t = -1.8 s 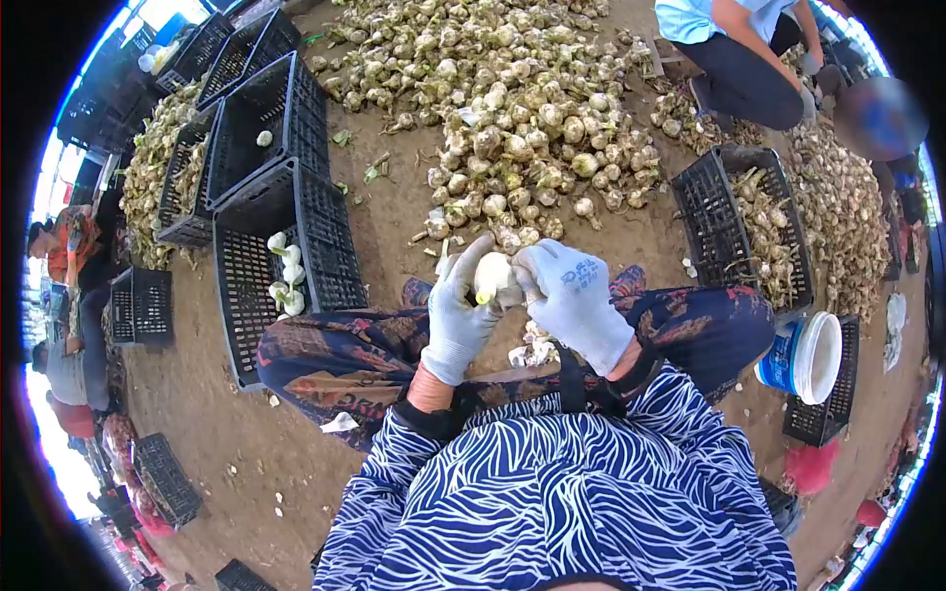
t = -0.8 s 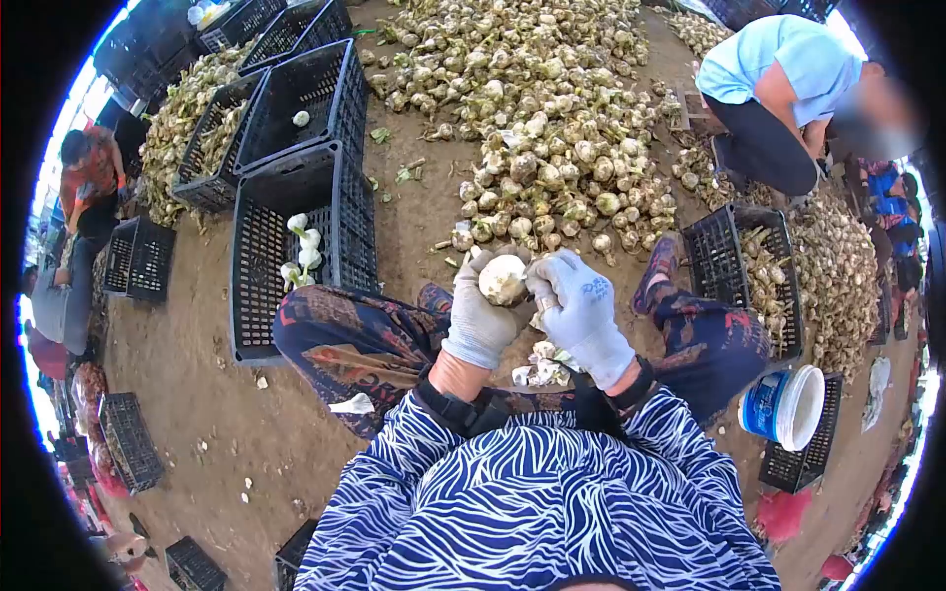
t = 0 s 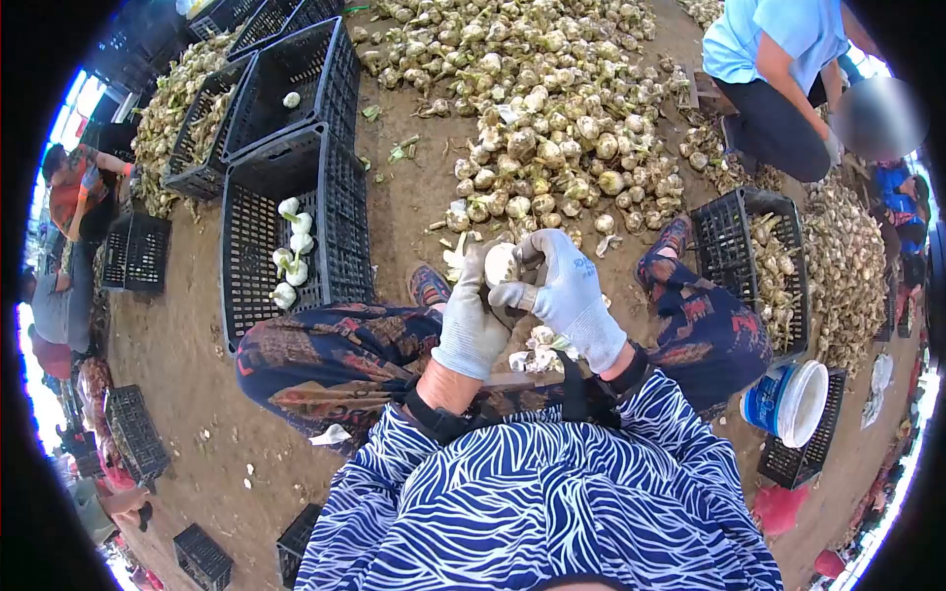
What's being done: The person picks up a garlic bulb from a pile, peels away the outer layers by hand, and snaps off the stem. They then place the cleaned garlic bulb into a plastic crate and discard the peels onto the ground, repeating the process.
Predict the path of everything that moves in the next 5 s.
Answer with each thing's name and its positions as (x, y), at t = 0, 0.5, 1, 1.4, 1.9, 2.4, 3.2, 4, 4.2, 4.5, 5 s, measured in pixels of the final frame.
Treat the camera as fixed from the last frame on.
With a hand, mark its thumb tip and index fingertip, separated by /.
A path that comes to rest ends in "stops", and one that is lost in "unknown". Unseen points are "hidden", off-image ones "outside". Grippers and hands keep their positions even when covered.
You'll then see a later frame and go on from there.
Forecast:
garlic bulb with thick green stem: hidden hidden hidden hidden hidden (521, 282) (531, 257) (533, 251) (520, 260) (552, 300) (568, 257)
left hand: (470, 249)/(500, 245) (483, 244)/(511, 242) (455, 237)/(492, 234) (451, 238)/(482, 234) (486, 213)/(486, 213) (532, 284)/(525, 272) (547, 278)/(524, 240) (507, 239)/(533, 239) (487, 234)/(521, 242) (545, 270)/(563, 274) (558, 269)/(561, 233)
right hand: (494, 298)/(524, 259) (532, 278)/(525, 238) (555, 294)/(557, 284) (537, 261)/(543, 246) (713, 148)/(697, 143) (731, 152)/(715, 146) (574, 252)/(551, 241) (562, 274)/(551, 260) (559, 291)/(543, 288) (604, 244)/(592, 233) (586, 247)/(571, 242)

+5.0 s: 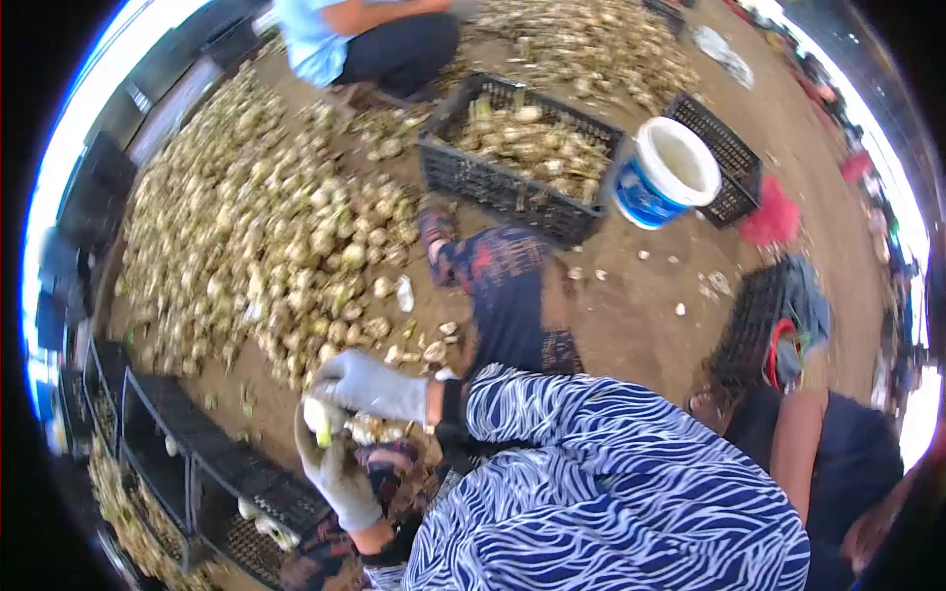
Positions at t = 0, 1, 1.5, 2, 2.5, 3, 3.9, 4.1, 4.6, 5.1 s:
garlic bulb with thick green stem: (321, 414) (313, 437) (313, 431) (303, 440) (311, 444) (303, 457) (302, 464) (291, 473) (239, 541) hidden
left hand: (319, 435)/(302, 407) (285, 440)/(298, 422) (294, 441)/(299, 426) (298, 447)/(293, 441) (299, 451)/(297, 446) (285, 464)/(284, 449) (281, 468)/(280, 458) (271, 476)/(268, 463) (242, 554)/(228, 531) (385, 402)/(371, 387)
right hand: (319, 396)/(319, 396) (343, 365)/(340, 367) (310, 440)/(309, 414) (322, 443)/(312, 429) (324, 432)/(318, 424) (321, 442)/(316, 431) (350, 404)/(355, 390) (333, 416)/(315, 391) (295, 378)/(293, 371) (285, 264)/(274, 236)

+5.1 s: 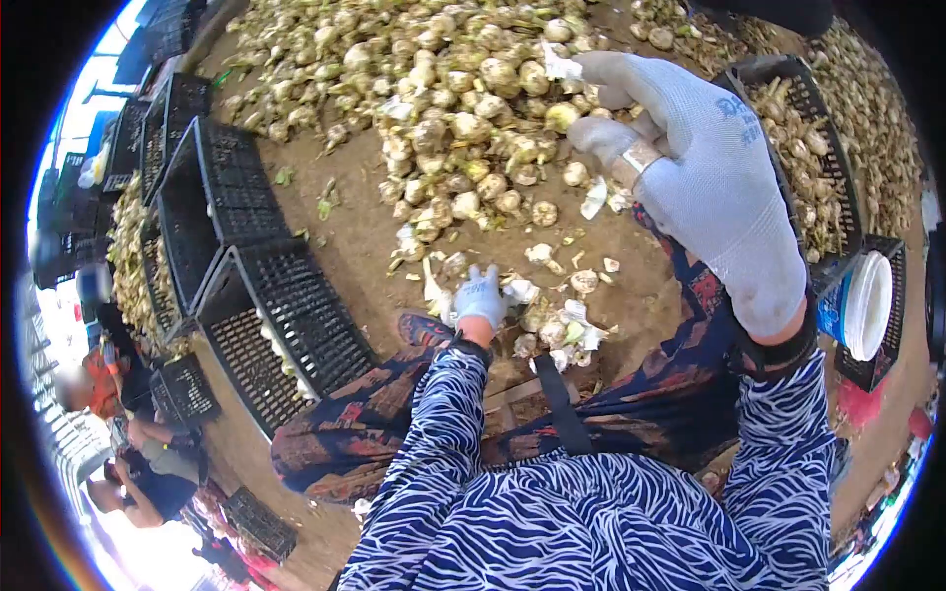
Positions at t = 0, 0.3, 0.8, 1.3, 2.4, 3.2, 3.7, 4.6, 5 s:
garlic bulb with thin dry stem: (476, 281) (473, 268) (465, 364) (479, 388) (483, 397) (482, 388) (483, 398) (454, 414) (459, 406)
left hand: (499, 296)/(492, 270) (486, 266)/(471, 253) (502, 377)/(459, 325) (512, 399)/(469, 350) (517, 422)/(468, 371) (514, 408)/(459, 361) (515, 421)/(470, 364) (452, 441)/(443, 356) (438, 426)/(441, 350)
right hand: (592, 130)/(594, 65) (579, 167)/(583, 122) (458, 377)/(465, 329) (499, 395)/(489, 362) (528, 406)/(517, 386) (522, 401)/(519, 379) (520, 398)/(510, 381) (486, 421)/(473, 399) (492, 389)/(476, 375)

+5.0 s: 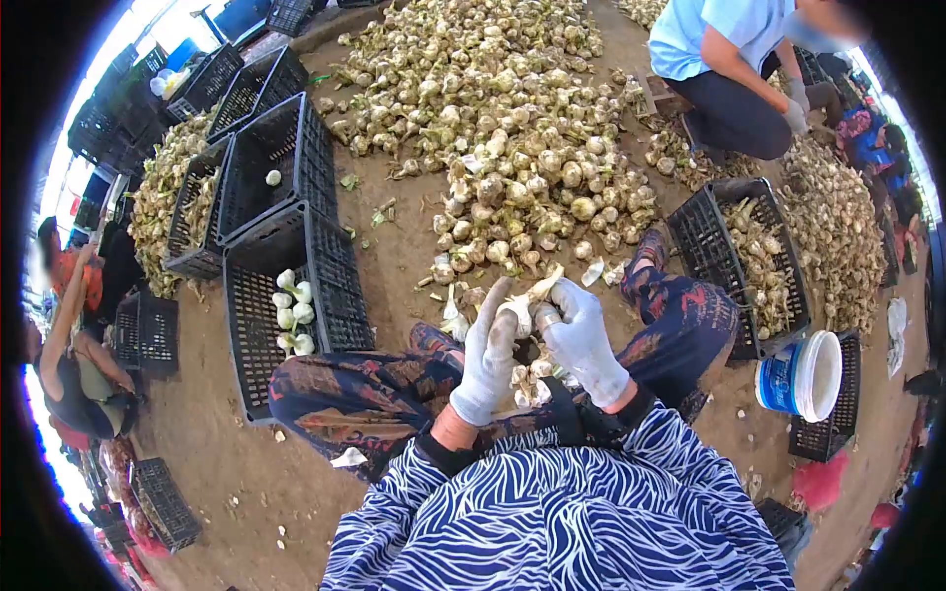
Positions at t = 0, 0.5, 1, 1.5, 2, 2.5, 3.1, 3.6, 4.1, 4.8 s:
garlic bulb with thin dry stem: (513, 318) (489, 302) (499, 325) (516, 341) (502, 327) (496, 338) (502, 332) (500, 308) (462, 324) (441, 330)
left hand: (507, 311)/(506, 284) (480, 300)/(484, 284) (495, 310)/(508, 305) (530, 355)/(526, 320) (487, 313)/(506, 302) (478, 307)/(504, 313) (482, 306)/(495, 306) (464, 309)/(486, 287) (443, 299)/(470, 293) (419, 302)/(443, 298)
right hand: (540, 307)/(531, 296) (520, 319)/(515, 309) (545, 308)/(526, 306) (560, 276)/(544, 276) (550, 313)/(553, 289) (517, 320)/(509, 319) (525, 334)/(519, 320) (515, 329)/(511, 321) (534, 316)/(545, 274) (490, 328)/(476, 289)

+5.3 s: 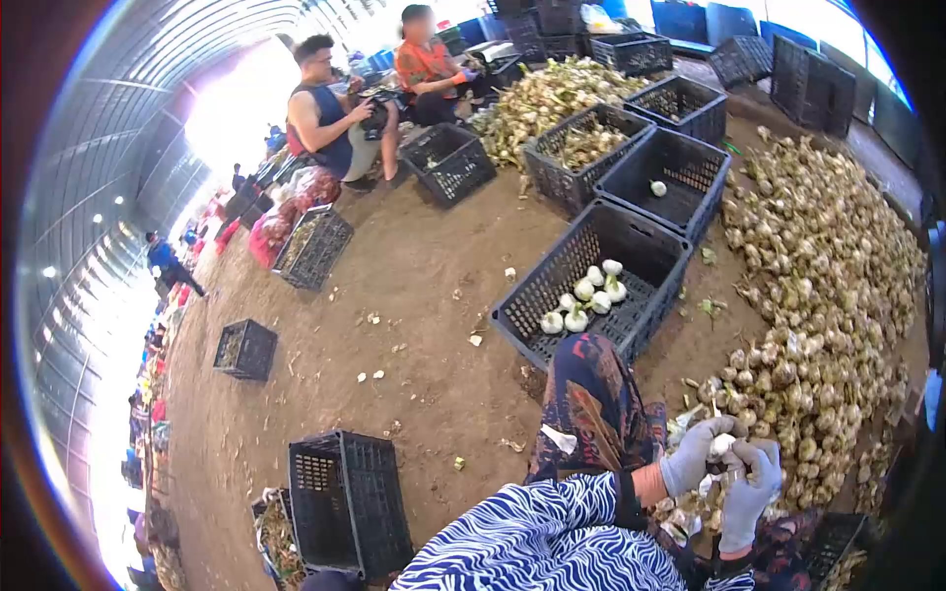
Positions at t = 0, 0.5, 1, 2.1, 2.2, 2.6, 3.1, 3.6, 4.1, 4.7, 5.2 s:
garlic bulb with thin dry stem: (721, 446) (737, 424) (739, 421) hidden hidden hidden hidden hidden hidden hidden hidden
garlic bulb with stem: hidden hidden hidden hidden (725, 490) (770, 451) (759, 468) (759, 472) (754, 482) (750, 487) (759, 469)
left hand: (728, 423)/(740, 429) (734, 399)/(746, 393) (739, 407)/(750, 413) (719, 491)/(736, 491) (711, 492)/(730, 491) (769, 469)/(776, 434) (750, 489)/(771, 449) (751, 496)/(768, 458) (744, 498)/(776, 467) (737, 499)/(769, 475) (765, 450)/(762, 451)
right hand: (730, 457)/(738, 451) (758, 431)/(759, 436) (827, 408)/(818, 406) unknown

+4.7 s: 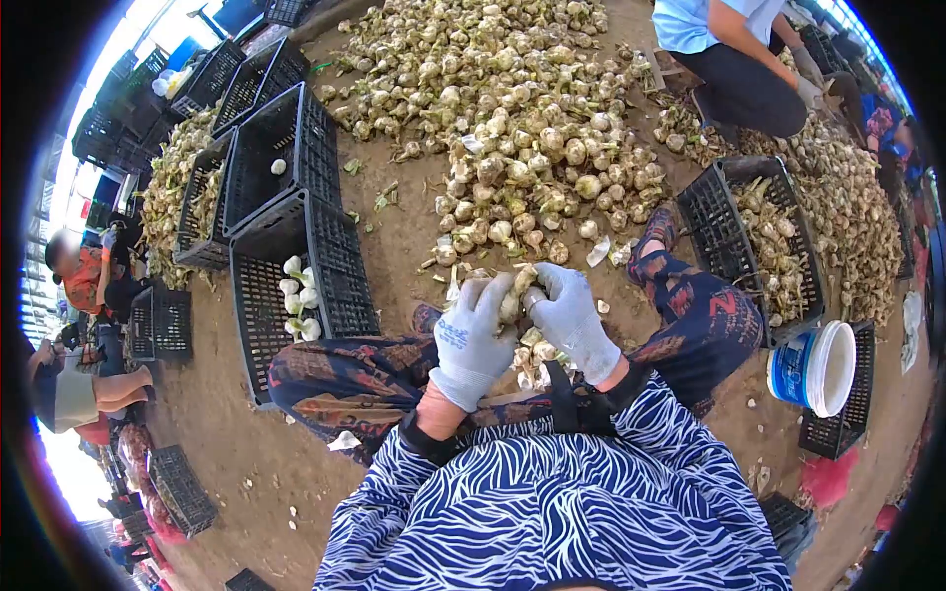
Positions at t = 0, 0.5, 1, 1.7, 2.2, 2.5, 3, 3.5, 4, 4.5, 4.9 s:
garlic bulb with stem: (510, 303) (500, 279) (494, 299) (490, 282) (492, 287) (500, 298) (488, 298) (504, 305) (522, 293) stops
left hand: (513, 323)/(508, 277) (473, 267)/(492, 260) (470, 267)/(500, 283) (490, 278)/(487, 260) (481, 279)/(496, 267) (479, 296)/(499, 272) (469, 299)/(488, 273) (499, 316)/(509, 295) (518, 295)/(530, 268) (531, 310)/(537, 272) (503, 273)/(506, 263)
right hand: (527, 289)/(525, 284) (524, 283)/(515, 280) (516, 309)/(511, 302) (521, 286)/(512, 278) (517, 286)/(518, 274) (548, 268)/(544, 261) (528, 293)/(527, 258) (528, 283)/(533, 264) (534, 289)/(536, 269) (527, 284)/(524, 279) (543, 278)/(528, 269)

